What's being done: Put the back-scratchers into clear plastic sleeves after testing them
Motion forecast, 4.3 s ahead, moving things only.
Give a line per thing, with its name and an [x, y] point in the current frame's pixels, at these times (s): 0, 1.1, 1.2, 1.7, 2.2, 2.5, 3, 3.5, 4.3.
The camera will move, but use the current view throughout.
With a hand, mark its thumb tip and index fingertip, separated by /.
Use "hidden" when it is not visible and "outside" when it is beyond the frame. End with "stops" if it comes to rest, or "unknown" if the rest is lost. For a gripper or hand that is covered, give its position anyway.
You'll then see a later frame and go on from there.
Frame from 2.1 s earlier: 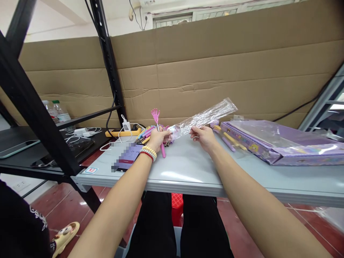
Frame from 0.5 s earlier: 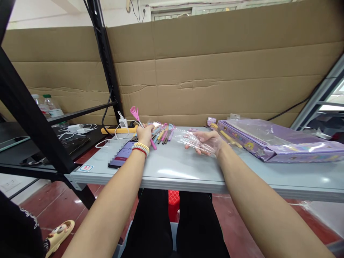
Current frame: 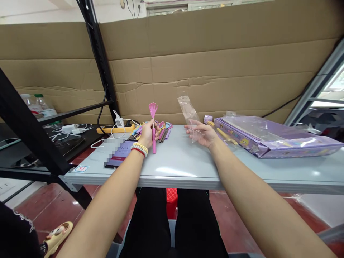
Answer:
pink back-scratcher: [154, 128] [180, 137] [180, 136] [179, 135] [179, 133] [178, 133] [181, 133] [182, 133] [185, 130]
clear plastic sleeve: [190, 117] [200, 121] [204, 120] [204, 119] [199, 120] [199, 120] [201, 119] [204, 119] [207, 119]
left hand: [155, 118]/[156, 125] [178, 142]/[182, 137] [178, 141]/[182, 137] [177, 139]/[178, 138] [178, 137]/[180, 135] [179, 137]/[180, 135] [174, 141]/[173, 133] [168, 146]/[165, 143] [170, 140]/[170, 139]
right hand: [193, 129]/[190, 122] [203, 118]/[199, 115] [206, 119]/[202, 116] [206, 116]/[200, 113] [195, 118]/[193, 115] [189, 122]/[191, 117] [192, 122]/[195, 116] [194, 121]/[199, 115] [197, 120]/[201, 115]

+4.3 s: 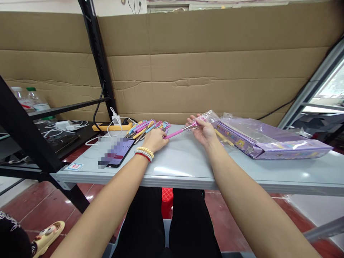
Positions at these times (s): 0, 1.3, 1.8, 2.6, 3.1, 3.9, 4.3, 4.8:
pink back-scratcher: [183, 130] [186, 130] [187, 129] [192, 126] [194, 124] [193, 122] stops
clear plastic sleeve: [204, 120] [202, 120] [202, 120] [208, 116] [209, 113] [203, 113] [203, 113] [197, 113]
left hand: [168, 139]/[167, 139] [168, 142]/[171, 136] [169, 141]/[172, 135] [173, 140]/[173, 133] [178, 136]/[173, 130] [177, 138]/[175, 130] stops
right hand: [195, 120]/[199, 116] [204, 115]/[193, 117] [201, 116]/[191, 119] [192, 118]/[187, 122] [190, 117]/[186, 122] [184, 120]/[182, 125] [184, 121]/[182, 125] [179, 123]/[179, 129]

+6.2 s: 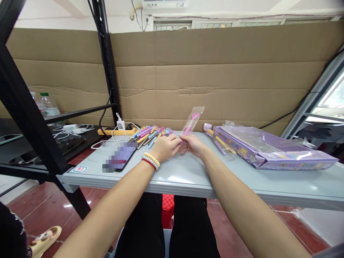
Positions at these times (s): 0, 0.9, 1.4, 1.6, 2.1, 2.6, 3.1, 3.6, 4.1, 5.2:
pink back-scratcher: [188, 128] [186, 131] [184, 129] [184, 128] [177, 134] [164, 135] [158, 132] [162, 132] [167, 128] [159, 117]
clear plastic sleeve: [191, 123] [189, 126] [186, 125] [185, 124] [177, 132] [162, 134] [158, 132] [160, 130] [164, 121] [157, 110]
left hand: [180, 144]/[180, 143] [178, 145]/[180, 142] [177, 146]/[178, 142] [177, 145]/[176, 142] [177, 135]/[175, 139] [168, 130]/[166, 134] [161, 127]/[161, 131] [171, 129]/[167, 133] [178, 139]/[173, 129] [168, 134]/[167, 129]
right hand: [178, 135]/[179, 141] [177, 139]/[177, 142] [176, 140]/[177, 143] [174, 140]/[175, 143] [173, 146]/[177, 151] [172, 144]/[172, 147] [176, 148]/[172, 134] [172, 145]/[175, 145] [172, 145]/[177, 144] [179, 131]/[180, 137]

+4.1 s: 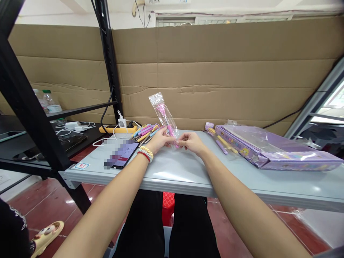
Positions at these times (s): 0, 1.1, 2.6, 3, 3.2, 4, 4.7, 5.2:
pink back-scratcher: [168, 126] [160, 115] hidden [154, 121] [154, 121] [154, 118] [158, 115] [171, 118]
clear plastic sleeve: [166, 120] [158, 108] hidden [154, 116] [154, 116] [154, 113] [158, 109] [174, 111]
left hand: [179, 138]/[174, 128] [169, 132]/[168, 128] unknown
right hand: [173, 143]/[179, 143] [180, 130]/[181, 136] [177, 145]/[177, 145] [177, 146]/[177, 147] [177, 146]/[177, 147] [177, 145]/[176, 146] [165, 151]/[161, 147] [185, 139]/[183, 139]

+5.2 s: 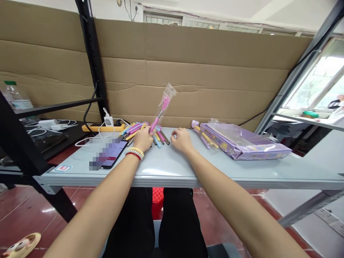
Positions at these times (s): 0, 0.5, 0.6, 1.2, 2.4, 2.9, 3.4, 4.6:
pink back-scratcher: [159, 117] [161, 117] [161, 117] [161, 118] [162, 119] [159, 118] [152, 116] [155, 120]
clear plastic sleeve: [162, 110] [164, 111] [164, 111] [165, 111] [167, 112] [163, 111] [154, 110] [157, 114]
right hand: [173, 136]/[171, 137] [219, 138]/[226, 139] [219, 140]/[227, 142] [219, 141]/[225, 142] [218, 139]/[224, 141] unknown

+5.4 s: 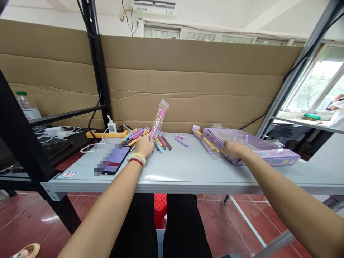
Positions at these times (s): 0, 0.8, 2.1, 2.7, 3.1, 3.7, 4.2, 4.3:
pink back-scratcher: [157, 124] [164, 125] [161, 124] [169, 133] stops
clear plastic sleeve: [159, 120] [166, 120] [164, 119] [174, 131] [173, 132] stops
small stack of purple labels: [196, 129] [196, 129] [187, 126] [196, 129] stops
right hand: [222, 148]/[224, 147] [181, 136]/[183, 135] [189, 129]/[192, 125] [197, 132]/[202, 130] [189, 133]/[193, 132] [191, 133]/[192, 134] [193, 130]/[195, 131] [194, 129]/[195, 130]

